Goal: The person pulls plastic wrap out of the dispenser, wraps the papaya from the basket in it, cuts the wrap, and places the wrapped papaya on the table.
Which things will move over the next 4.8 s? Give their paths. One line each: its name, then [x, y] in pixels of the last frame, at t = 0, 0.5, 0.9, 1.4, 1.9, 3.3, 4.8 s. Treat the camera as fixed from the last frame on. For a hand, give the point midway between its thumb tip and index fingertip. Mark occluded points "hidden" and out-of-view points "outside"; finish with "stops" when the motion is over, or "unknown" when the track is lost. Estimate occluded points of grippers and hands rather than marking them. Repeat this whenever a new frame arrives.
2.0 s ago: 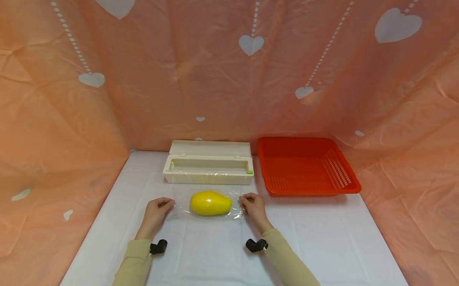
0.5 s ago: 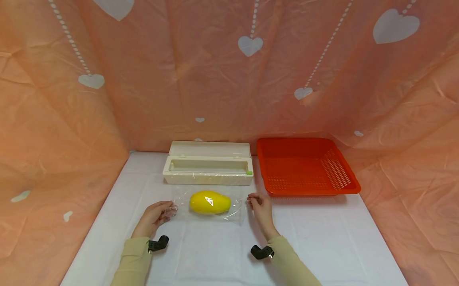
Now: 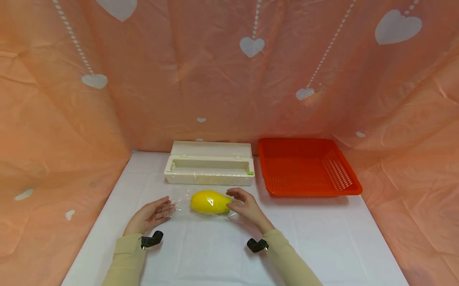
yellow papaya: [211, 203] [212, 203] [211, 202] [211, 203] [212, 206] [213, 193] [214, 190]
clear plastic wrap sheet: [208, 203] [207, 202] [210, 202] [209, 203] [211, 206] [213, 193] [211, 191]
left hand: [168, 199] [166, 186] [192, 187] [194, 193] [196, 206] [196, 192] [174, 185]
right hand: [225, 198] [223, 201] [223, 202] [219, 205] [219, 207] [228, 189] [233, 188]

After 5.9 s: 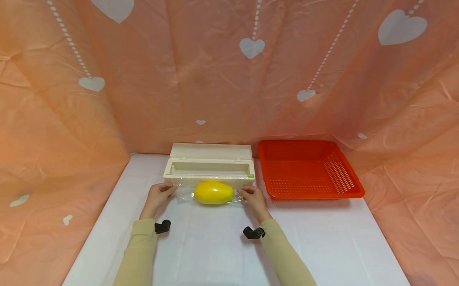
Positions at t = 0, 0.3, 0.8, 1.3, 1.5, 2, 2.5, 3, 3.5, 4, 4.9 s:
left hand: [173, 187] [170, 187] [165, 183] [169, 189] [170, 189] [169, 189] [168, 190] [162, 189] [182, 167] [231, 163] [246, 168]
right hand: [235, 190] [242, 186] [242, 183] [231, 188] [231, 189] [234, 186] [239, 186] [244, 182] [244, 176] stops

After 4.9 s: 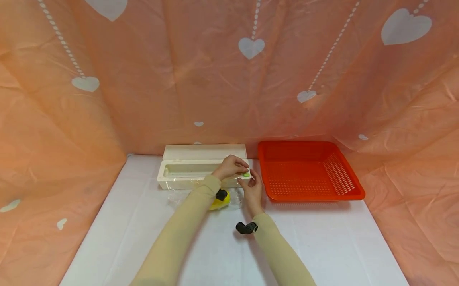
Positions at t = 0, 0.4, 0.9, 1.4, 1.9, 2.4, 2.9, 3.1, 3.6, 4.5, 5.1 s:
small green cutter slider: [246, 175] [246, 175] [246, 175] [246, 175] [245, 175] [244, 175] [243, 176] [238, 175] [231, 176] [206, 176] [190, 176]
left hand: [245, 170] [245, 173] [242, 173] [241, 173] [241, 173] [241, 174] [239, 174] [235, 173] [227, 175] [203, 175] [187, 175]

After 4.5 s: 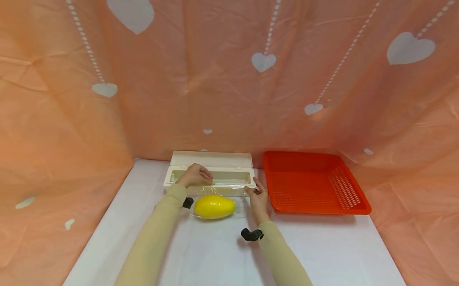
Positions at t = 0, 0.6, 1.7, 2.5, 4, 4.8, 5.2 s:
small green cutter slider: [213, 183] [197, 182] [192, 182] hidden [168, 182] stops
left hand: [209, 182] [194, 181] [189, 180] [169, 179] [179, 203] [177, 204] [179, 208]
right hand: [247, 182] [247, 182] [247, 182] [248, 182] [247, 192] [237, 203] [237, 203]

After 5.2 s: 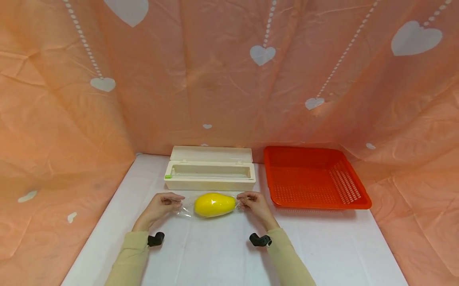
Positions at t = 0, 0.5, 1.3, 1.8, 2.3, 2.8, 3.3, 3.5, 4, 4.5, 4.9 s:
yellow papaya: [214, 205] [217, 197] [217, 196] [217, 199] [216, 197] [218, 208] [221, 215] [223, 215] [219, 217] stops
clear plastic wrap sheet: [212, 205] [214, 199] [214, 197] [214, 200] [213, 197] [215, 207] [218, 213] stops
left hand: [179, 203] [179, 202] [182, 198] [179, 200] [180, 199] [178, 197] [176, 193] [183, 198] [206, 202] [209, 201] [211, 200]
right hand: [236, 199] [240, 197] [234, 196] [234, 200] [234, 196] [236, 211] [239, 222] [238, 225] [228, 236] [228, 235] [225, 239]

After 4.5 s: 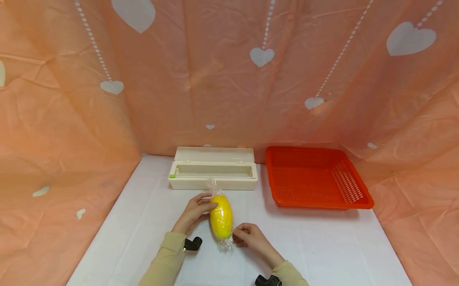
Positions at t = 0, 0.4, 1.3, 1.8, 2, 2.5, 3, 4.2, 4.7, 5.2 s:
right hand: [230, 232] [227, 237] [222, 234] [218, 216] [217, 214] [217, 215] [219, 212] [223, 208] [229, 211] [229, 211]

